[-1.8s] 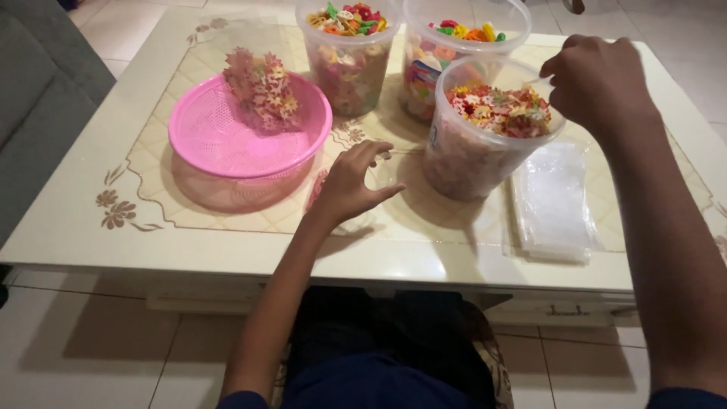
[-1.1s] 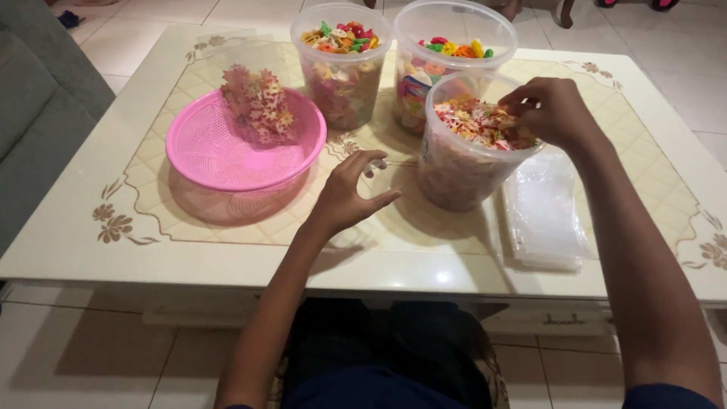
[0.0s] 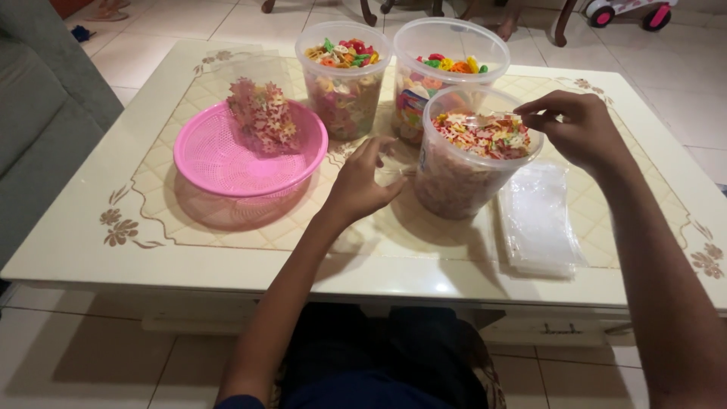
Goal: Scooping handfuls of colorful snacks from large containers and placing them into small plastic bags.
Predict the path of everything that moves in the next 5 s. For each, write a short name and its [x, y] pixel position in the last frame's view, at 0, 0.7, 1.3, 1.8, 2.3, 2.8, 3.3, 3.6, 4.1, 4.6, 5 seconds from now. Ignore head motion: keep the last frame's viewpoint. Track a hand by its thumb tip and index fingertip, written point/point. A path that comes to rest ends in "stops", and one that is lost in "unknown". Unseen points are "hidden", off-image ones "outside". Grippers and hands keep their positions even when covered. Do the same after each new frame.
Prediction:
small clear plastic bag: [389, 173] [390, 186] [392, 188] [396, 190] [391, 186] [407, 187] [395, 189] [396, 190] [386, 184] [389, 189] [380, 191]
clear plastic spoon: [500, 118] [520, 123] [496, 123] [490, 131] [498, 122] [442, 172] [499, 131] [502, 134] [493, 117] [462, 137] [499, 131]
left hand: [405, 181]/[396, 145] [402, 196]/[398, 160] [402, 199]/[398, 164] [410, 199]/[405, 160] [405, 196]/[399, 158] [425, 201]/[422, 158] [410, 200]/[403, 164] [406, 202]/[402, 166] [403, 189]/[396, 156] [402, 200]/[397, 158] [394, 199]/[386, 165]
right hand: [529, 123]/[518, 110] [554, 118]/[532, 116] [537, 134]/[513, 119] [497, 137]/[494, 130] [522, 127]/[516, 118] [484, 164]/[463, 171] [524, 138]/[500, 132] [542, 141]/[511, 128] [550, 135]/[513, 117] [506, 149]/[472, 137] [527, 135]/[506, 129]

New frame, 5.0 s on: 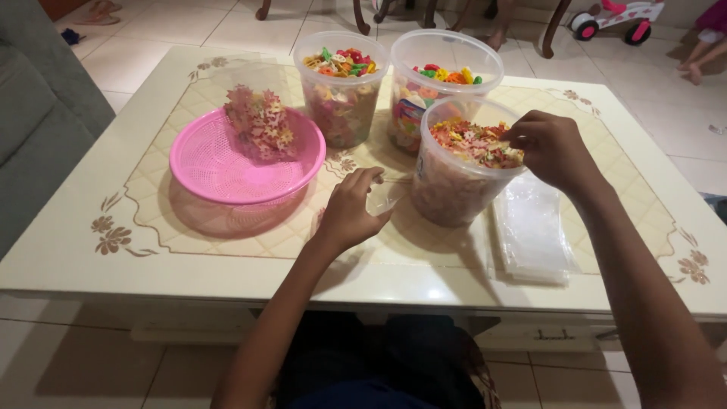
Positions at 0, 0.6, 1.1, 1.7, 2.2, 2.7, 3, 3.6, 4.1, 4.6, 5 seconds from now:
small clear plastic bag: [378, 200] [381, 198] [382, 201] [386, 198] [389, 197] [367, 200] [363, 199] [371, 199] [387, 201] [364, 213] [371, 219]
clear plastic spoon: [495, 142] [496, 137] [490, 141] [494, 132] [418, 170] [491, 141] [490, 139] [492, 136] [427, 177] [493, 131] [508, 153]
left hand: [393, 208]/[384, 175] [398, 205]/[389, 172] [397, 210]/[388, 171] [402, 203]/[394, 169] [404, 203]/[396, 172] [383, 208]/[371, 168] [379, 208]/[368, 168] [387, 208]/[376, 172] [405, 207]/[397, 172] [369, 182]/[372, 149] [338, 181]/[374, 150]
right hand: [522, 146]/[502, 139] [535, 148]/[509, 131] [506, 142]/[501, 140] [540, 144]/[513, 131] [462, 153]/[428, 159] [502, 157]/[496, 142] [500, 150]/[495, 141] [537, 147]/[505, 132] [469, 154]/[448, 155] [523, 142]/[496, 127] [417, 205]/[425, 192]

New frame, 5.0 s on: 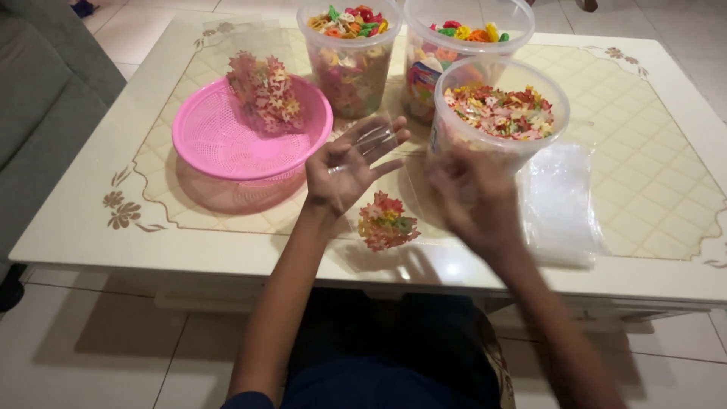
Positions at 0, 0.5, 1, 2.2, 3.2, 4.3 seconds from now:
small clear plastic bag: [381, 193] [384, 176] [381, 173] [378, 163] [369, 161] [375, 175]
left hand: [345, 151]/[385, 117] [392, 192]/[390, 189] [398, 191]/[392, 190] [384, 178]/[382, 180] [376, 183]/[373, 170] [380, 183]/[383, 178]
right hand: [430, 178]/[438, 164] [382, 206]/[388, 200] [384, 202]/[388, 203] [379, 193]/[378, 186] [377, 197]/[373, 192] [382, 188]/[379, 187]

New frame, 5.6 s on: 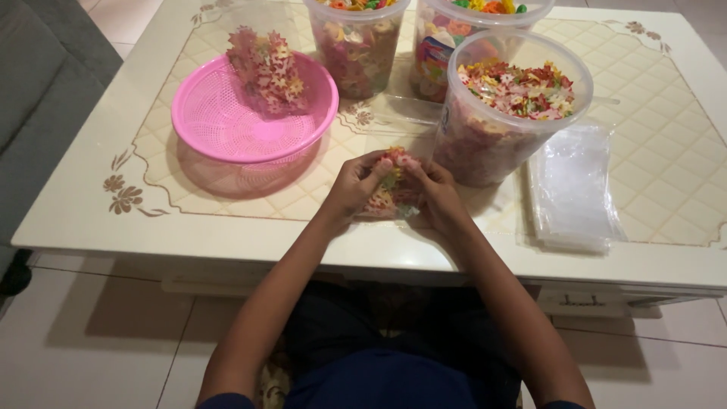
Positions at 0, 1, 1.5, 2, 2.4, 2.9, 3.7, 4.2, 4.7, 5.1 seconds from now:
small clear plastic bag: [394, 168] [379, 173] [381, 140] [381, 144] [378, 146] [384, 151] [395, 153] stops
clear plastic spoon: [565, 97] [565, 97] [565, 97] [581, 94] [554, 55] [580, 55] [518, 50] [559, 68] [552, 50] [525, 54]
left hand: [395, 161]/[402, 153] [366, 131]/[397, 117] [400, 150]/[385, 99] [409, 142]/[398, 113] [409, 150]/[394, 118] [414, 154]/[399, 123] [421, 155]/[407, 125] [429, 164]/[409, 127] [424, 160]/[409, 130] [421, 159]/[408, 129]
right hand: [402, 158]/[402, 170] [401, 166]/[389, 177] [575, 96]/[606, 69] [596, 68]/[607, 63] [577, 53]/[583, 37] [599, 44]/[603, 30] [514, 38]/[513, 44] [551, 77]/[552, 72] [570, 25]/[557, 47] [535, 38]/[524, 46]

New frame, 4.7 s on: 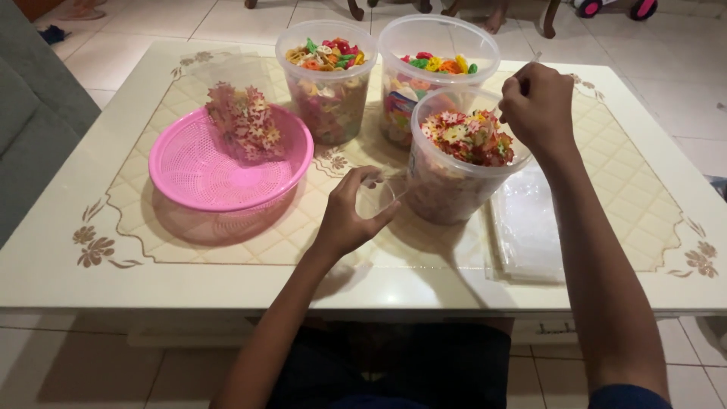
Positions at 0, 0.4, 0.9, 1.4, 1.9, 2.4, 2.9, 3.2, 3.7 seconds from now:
clear plastic spoon: [502, 108] [480, 110] [497, 107] [509, 112] [437, 172] [496, 120] [480, 116] [486, 113] [502, 115]
left hand: [397, 204]/[383, 177] [394, 203]/[381, 176] [398, 202]/[379, 170] [398, 198]/[386, 169] [413, 204]/[397, 163] [404, 204]/[385, 167] [402, 204]/[383, 167] [398, 202]/[379, 167] [407, 198]/[392, 163]
right hand: [515, 86]/[507, 104] [488, 95]/[480, 102] [521, 92]/[518, 95] [543, 103]/[538, 105] [473, 122]/[463, 163] [511, 102]/[505, 107] [495, 100]/[489, 107] [506, 98]/[498, 103] [523, 104]/[512, 107]

